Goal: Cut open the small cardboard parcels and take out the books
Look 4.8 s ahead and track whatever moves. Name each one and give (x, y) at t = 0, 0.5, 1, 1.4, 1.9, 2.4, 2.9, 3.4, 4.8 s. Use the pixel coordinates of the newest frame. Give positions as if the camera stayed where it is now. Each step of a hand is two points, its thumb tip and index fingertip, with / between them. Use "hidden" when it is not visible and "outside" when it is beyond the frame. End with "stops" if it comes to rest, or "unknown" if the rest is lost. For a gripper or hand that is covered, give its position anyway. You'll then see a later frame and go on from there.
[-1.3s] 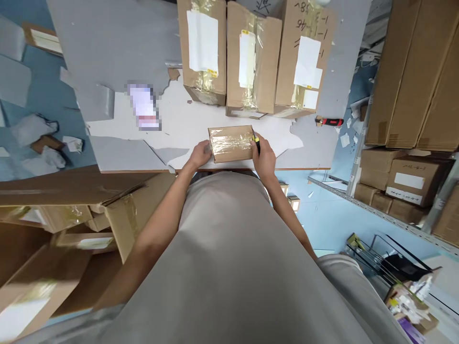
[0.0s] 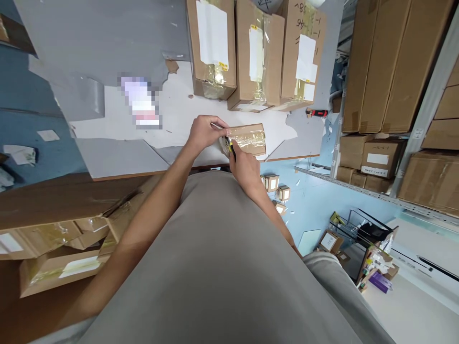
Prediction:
yellow and black utility knife: (231, 148) (228, 149) (231, 154) (232, 153) (271, 150) (268, 145) stops
left hand: (235, 132)/(228, 129) (229, 136)/(228, 132) (229, 137)/(229, 134) (230, 139)/(229, 136) (230, 132)/(221, 125) (251, 140)/(228, 115) (247, 134)/(233, 121) stops
right hand: (233, 154)/(233, 140) (236, 161)/(233, 154) (238, 164)/(234, 161) (240, 164)/(235, 161) (271, 156)/(266, 151) (268, 149)/(265, 146) (267, 150)/(262, 148) (267, 154)/(264, 153) (269, 153)/(267, 147)

